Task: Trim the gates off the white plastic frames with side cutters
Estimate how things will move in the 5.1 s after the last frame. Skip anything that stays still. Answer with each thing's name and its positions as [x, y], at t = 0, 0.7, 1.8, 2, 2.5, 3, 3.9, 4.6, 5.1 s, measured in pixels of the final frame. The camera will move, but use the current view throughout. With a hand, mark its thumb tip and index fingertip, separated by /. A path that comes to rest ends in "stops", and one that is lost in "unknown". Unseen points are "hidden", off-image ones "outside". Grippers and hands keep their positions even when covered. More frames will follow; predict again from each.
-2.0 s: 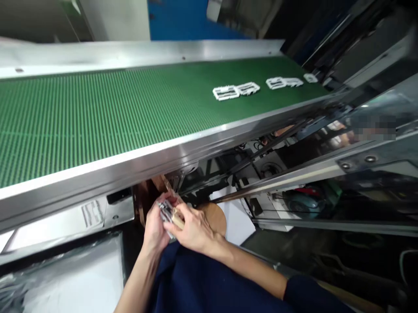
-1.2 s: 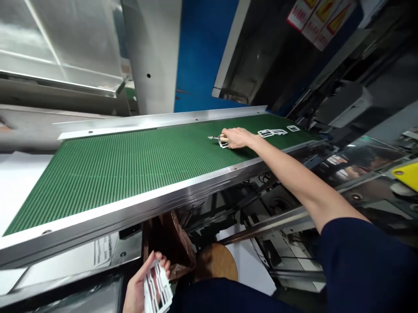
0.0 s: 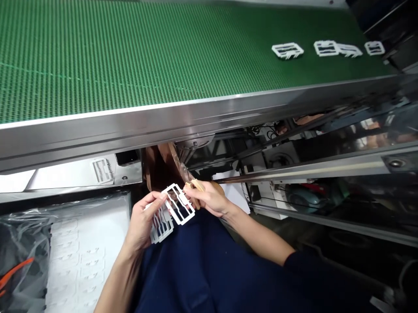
side cutters with beige handles: [194, 183] [193, 181] [191, 178] [191, 179] [190, 183] [185, 202] [188, 212] [202, 192] [193, 195]
stack of white plastic frames: [161, 224] [159, 221] [158, 218] [151, 213] [139, 209] [148, 206] [149, 216] [159, 222] [158, 223]
white plastic frame: [178, 204] [175, 200] [173, 198] [174, 199] [175, 203] [172, 224] [170, 237] [174, 233] [156, 218]
left hand: [168, 197]/[166, 203] [165, 193]/[163, 198] [164, 189]/[164, 193] [159, 184]/[162, 186] [163, 189]/[162, 194] [168, 207]/[166, 212] [169, 217]/[162, 226] [177, 224]/[178, 214] [155, 194]/[173, 193]
right hand: [185, 194]/[188, 194] [187, 185]/[187, 188] [181, 196]/[184, 187] [182, 199]/[186, 187] [184, 200]/[185, 190] [179, 220]/[179, 210] [201, 207]/[197, 203] [212, 195]/[210, 196] [199, 199]/[196, 192]

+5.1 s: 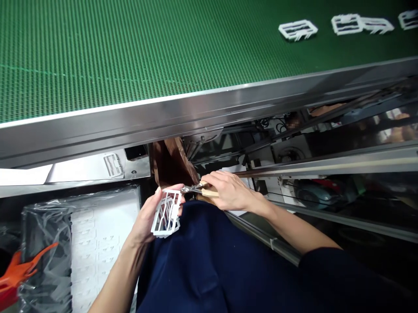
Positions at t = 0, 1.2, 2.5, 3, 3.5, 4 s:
side cutters with beige handles: [201, 190] [193, 189] hidden [287, 14] outside [213, 155]
stack of white plastic frames: [167, 217] [168, 206] hidden hidden [159, 192] [165, 206]
white plastic frame: [166, 212] [170, 199] hidden hidden hidden hidden
white plastic frame: [298, 30] [298, 30] [298, 30] [296, 19] [235, 42] [187, 177]
left hand: [164, 189]/[182, 188] [160, 181]/[173, 175] unknown
right hand: [207, 195]/[204, 187] [186, 200]/[190, 196] [228, 129]/[233, 111] [306, 30]/[303, 10] [282, 13]/outside [202, 172]/[207, 164]

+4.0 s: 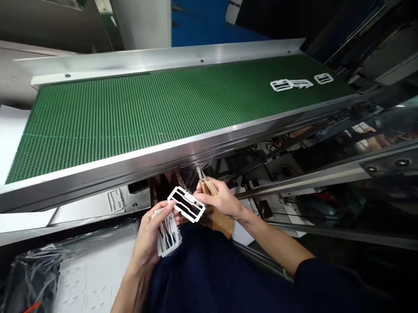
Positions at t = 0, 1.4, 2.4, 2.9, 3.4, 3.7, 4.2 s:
side cutters with beige handles: [206, 183] [200, 212] [211, 200] [130, 239] [94, 241] [109, 226] [68, 219]
stack of white plastic frames: [168, 234] [152, 255] [132, 255] [119, 255] [50, 248] outside outside
left hand: [175, 206]/[175, 205] [155, 232]/[159, 229] unknown
right hand: [198, 198]/[202, 191] [198, 218]/[200, 218] [209, 209]/[208, 201] [130, 255]/[132, 242] [89, 250]/[103, 237] [111, 235]/[114, 223] [80, 225]/[74, 212]

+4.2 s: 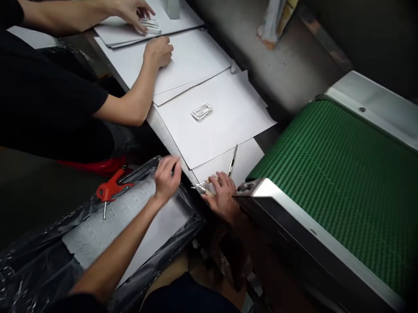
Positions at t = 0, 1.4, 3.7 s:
white plastic frame: hidden [145, 215] outside
left hand: [178, 164]/[177, 158] [149, 214]/[142, 216] unknown
right hand: [203, 195]/[209, 179] [206, 228]/[203, 218] unknown

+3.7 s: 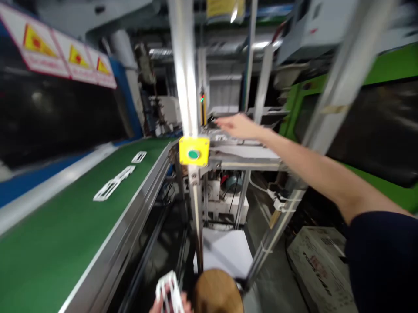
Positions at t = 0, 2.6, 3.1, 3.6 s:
right hand: [224, 126]/[218, 127] [218, 135]/[220, 134] unknown

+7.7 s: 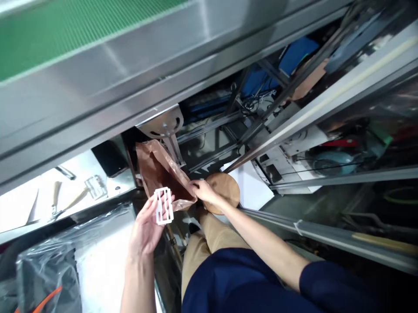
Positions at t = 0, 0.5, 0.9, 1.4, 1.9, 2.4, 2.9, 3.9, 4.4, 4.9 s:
white plastic frame: [163, 206] [174, 217] [178, 215] [179, 219] [181, 180] [176, 165] [173, 147] [157, 142] [152, 129] [147, 114]
left hand: [160, 202]/[162, 191] [164, 212]/[170, 199] [173, 213]/[171, 198] [171, 215]/[172, 198] [181, 213]/[185, 217] [176, 193]/[178, 187] [169, 170]/[173, 171] [145, 171]/[153, 171] unknown
right hand: [193, 187]/[188, 187] [175, 205]/[177, 202] [199, 167]/[204, 183] [174, 193]/[175, 198] [183, 155]/[183, 168] [177, 141]/[179, 155] [177, 123]/[176, 138] [180, 83]/[161, 123] unknown

